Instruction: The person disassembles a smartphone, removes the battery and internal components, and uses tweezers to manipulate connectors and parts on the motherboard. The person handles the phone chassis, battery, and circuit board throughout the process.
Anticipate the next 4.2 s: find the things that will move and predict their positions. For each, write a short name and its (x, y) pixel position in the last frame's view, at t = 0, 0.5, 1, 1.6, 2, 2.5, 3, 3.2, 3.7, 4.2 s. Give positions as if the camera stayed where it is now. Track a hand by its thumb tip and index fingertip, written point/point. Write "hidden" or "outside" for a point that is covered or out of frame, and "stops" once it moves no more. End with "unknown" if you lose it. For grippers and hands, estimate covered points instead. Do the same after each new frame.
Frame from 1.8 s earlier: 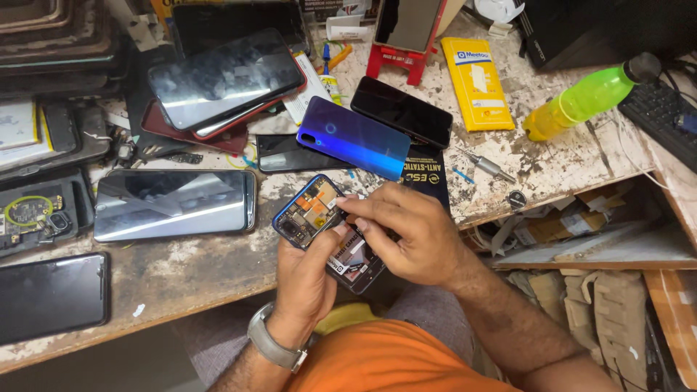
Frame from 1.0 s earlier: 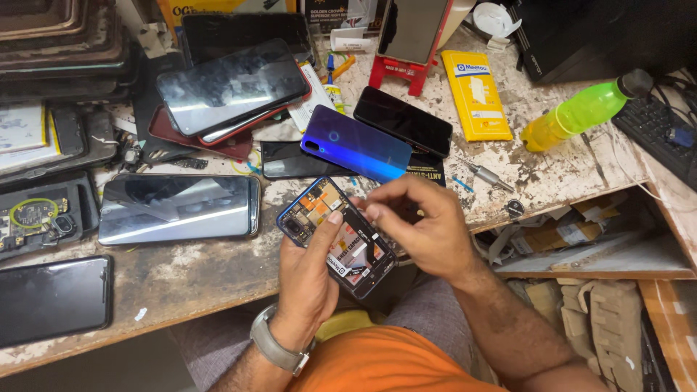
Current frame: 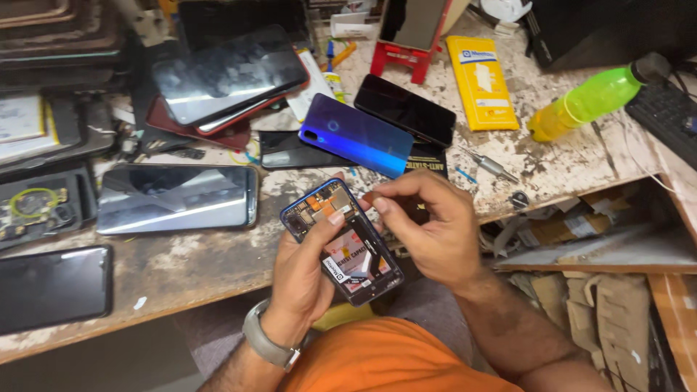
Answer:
opened blue smartphone chassis: (342, 242) (341, 231) (344, 232) (348, 238) (351, 242) (356, 238) (353, 233) (352, 231) (351, 239) (339, 219)
phone battery with white label: (351, 257) (354, 246) (361, 248) (360, 252) (364, 254) (368, 250) (367, 249) (366, 247) (360, 253) (352, 231)
flat metal pry blade: (385, 196) (373, 195) (366, 192) (358, 188) (368, 172) (365, 180) hidden hidden hidden hidden
left hand: (335, 217)/(343, 190) (337, 214)/(343, 196) (342, 219)/(343, 196) (340, 223)/(340, 185) (345, 224)/(351, 191) (349, 223)/(360, 209) (357, 223)/(355, 189) (353, 221)/(351, 188) (344, 219)/(355, 189) (322, 209)/(329, 181)
right hand: (381, 203)/(380, 192) (363, 195)/(365, 185) (354, 189)/(357, 182) (359, 188)/(364, 187) (376, 173)/(378, 158) (361, 190)/(365, 181) (362, 191)/(368, 178) (363, 189)/(367, 173) (391, 166)/(393, 166) (400, 245)/(390, 239)

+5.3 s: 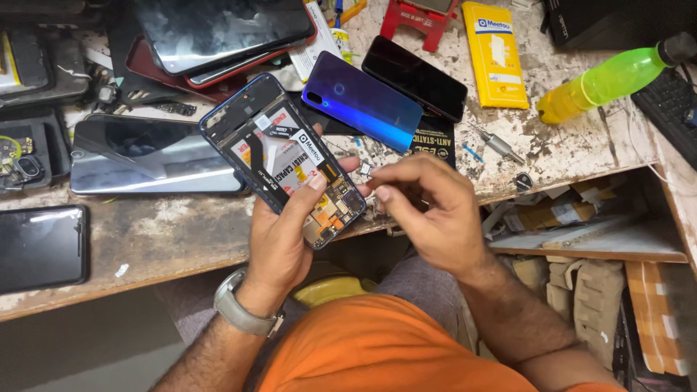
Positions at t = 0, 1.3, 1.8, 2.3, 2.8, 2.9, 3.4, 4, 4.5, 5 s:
opened blue smartphone chassis: (283, 161) (277, 154) (279, 153) (280, 155) (286, 155) (285, 153) (275, 161) (360, 246) (357, 245) (324, 201)
phone battery with white label: (279, 156) (279, 153) (279, 150) (282, 153) (286, 153) (286, 150) (263, 155) (352, 264) (351, 264) (327, 222)
flat metal pry blade: hidden hidden (348, 165) (351, 164) (355, 163) (354, 162) (386, 163) (426, 165) (418, 157) hidden
left hand: (315, 179)/(319, 133) (320, 167)/(319, 140) (319, 166)/(326, 145) (322, 168)/(325, 142) (324, 171)/(329, 147) (323, 171)/(330, 146) (300, 172)/(297, 129) (348, 234)/(363, 245) (346, 242)/(360, 238) (293, 183)/(333, 163)
right hand: (381, 191)/(377, 177) (355, 169)/(356, 157) (357, 164)/(355, 154) (355, 172)/(351, 160) (360, 161)/(355, 153) (362, 160)/(357, 153) (369, 197)/(376, 162) (381, 195)/(373, 174) (412, 166)/(388, 138) (370, 250)/(378, 207)

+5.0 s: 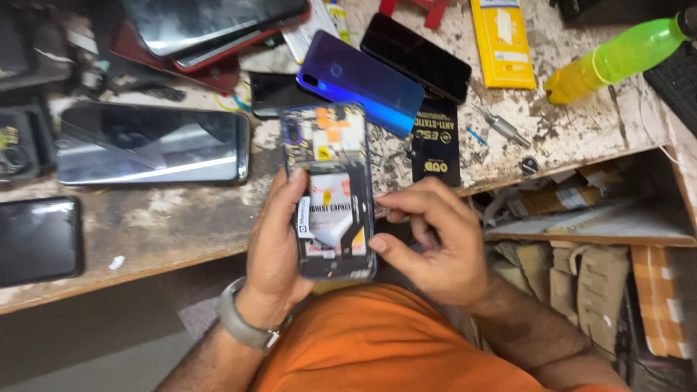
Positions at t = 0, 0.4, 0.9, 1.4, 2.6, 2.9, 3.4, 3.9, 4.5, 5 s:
opened blue smartphone chassis: (329, 192) (322, 174) (333, 180) (353, 146) (337, 126) (216, 130) (229, 160) (264, 175) (268, 173) (206, 165)
phone battery with white label: (332, 212) (325, 193) (333, 196) hidden (358, 153) (378, 162) (328, 190) (330, 172) (323, 193) (323, 193)
flat metal pry blade: hidden hidden hidden (465, 195) (470, 180) hidden hidden hidden hidden (582, 85)
left hand: (298, 173)/(338, 153) (279, 168)/(346, 149) (291, 178)/(340, 149) (359, 176)/(354, 111) (343, 173)/(332, 96) (173, 138)/(229, 91) (209, 170)/(232, 108) (273, 199)/(260, 127) (237, 183)/(275, 142) (134, 191)/(184, 146)
right hand: (376, 240)/(383, 197) (380, 181)/(382, 154) (369, 158)/(378, 146) (383, 174)/(363, 171) (392, 148)/(367, 157) (384, 164)/(395, 143) (325, 227)/(317, 200) (318, 236)/(321, 190) (360, 230)/(368, 185) (478, 131)/(479, 116)

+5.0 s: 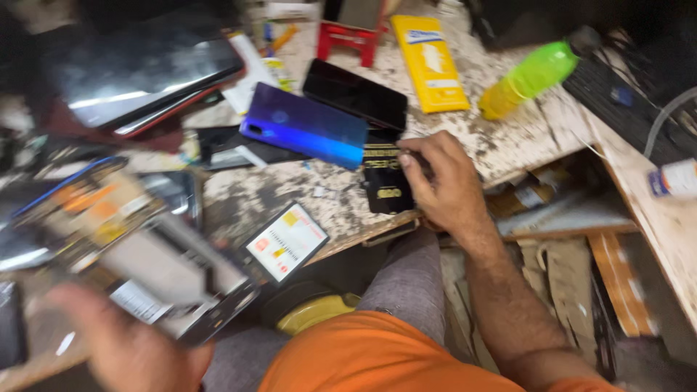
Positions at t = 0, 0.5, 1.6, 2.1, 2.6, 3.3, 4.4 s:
opened blue smartphone chassis: (139, 248) (291, 226) (324, 190) (340, 200) (325, 222) (340, 280) (264, 201)
flat metal pry blade: (419, 161) (401, 166) stops
left hand: (56, 298)/(114, 233) (219, 237)/(257, 201) unknown
right hand: (408, 161)/(407, 146) (362, 226)/(334, 209) (356, 216)/(340, 189) (370, 222)/(351, 194) (371, 248)/(340, 218) (382, 229)/(352, 242) (311, 281)/(306, 222)

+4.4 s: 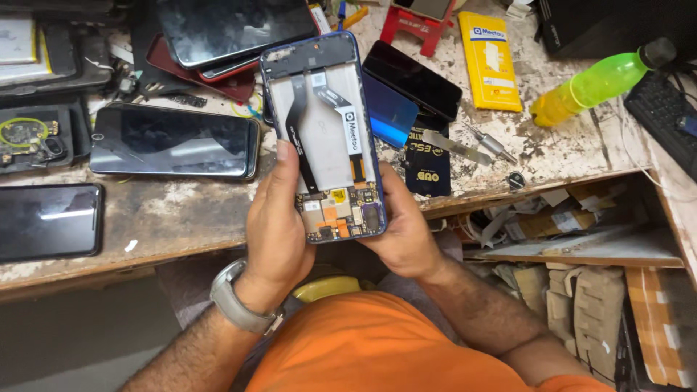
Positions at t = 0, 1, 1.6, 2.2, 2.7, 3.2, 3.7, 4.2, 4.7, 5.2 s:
opened blue smartphone chassis: (323, 138) (287, 158) (297, 170) (289, 176) (294, 175) (298, 172) (293, 171) (285, 170) (290, 169) (307, 165)
black tweezers: hidden (435, 188) (436, 198) (421, 233) (405, 249) (412, 207) (408, 248) (411, 208) (412, 207) (401, 168)
left hand: (277, 148)/(321, 138) (316, 185)/(315, 174) (313, 187)/(319, 182) (305, 186)/(306, 177) (309, 188)/(307, 178) (310, 186)/(308, 177) (308, 186)/(307, 176) (301, 181)/(303, 169) (304, 183)/(304, 168) (313, 181)/(310, 163)
right hand: (346, 227)/(353, 172) (479, 189)/(453, 189) (413, 204)/(409, 183) (389, 232)/(391, 215) (368, 237)/(368, 229) (381, 213)/(387, 202) (371, 230)/(376, 227) (377, 208)/(383, 200) (376, 209)/(388, 195) (378, 193)/(374, 178)

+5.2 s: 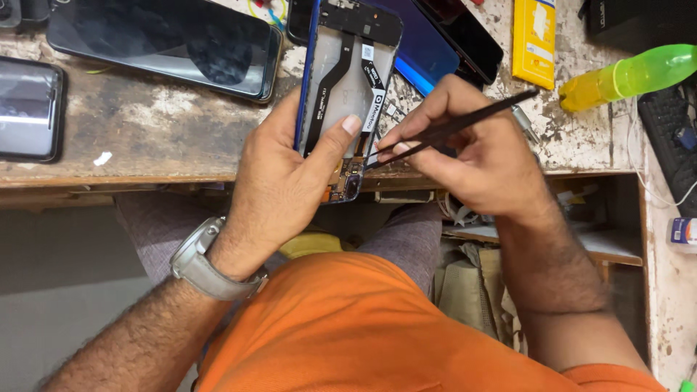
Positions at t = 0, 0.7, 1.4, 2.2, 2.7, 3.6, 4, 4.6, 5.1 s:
opened blue smartphone chassis: (344, 100) (329, 94) (336, 91) (334, 96) (313, 60) (349, 151) (345, 136) (342, 141) (338, 148)
black tweezers: (452, 126) (474, 159) (429, 222) (399, 226) (438, 165) (483, 139) (452, 175) (442, 175) (409, 185)
left hand: (351, 121)/(345, 99) (336, 109)/(338, 89) (343, 109)/(343, 93) (337, 109)/(340, 94) (331, 107)/(333, 78) (356, 146)/(358, 106) (375, 150)/(356, 90) (371, 157)/(347, 101) (365, 159)/(345, 100)
right hand: (415, 150)/(417, 132) (440, 157)/(447, 143) (396, 202)/(387, 190) (369, 200)/(369, 195) (415, 170)/(420, 134) (494, 131)/(467, 103) (430, 168)/(442, 146) (417, 164)/(427, 141) (388, 171)/(397, 159)

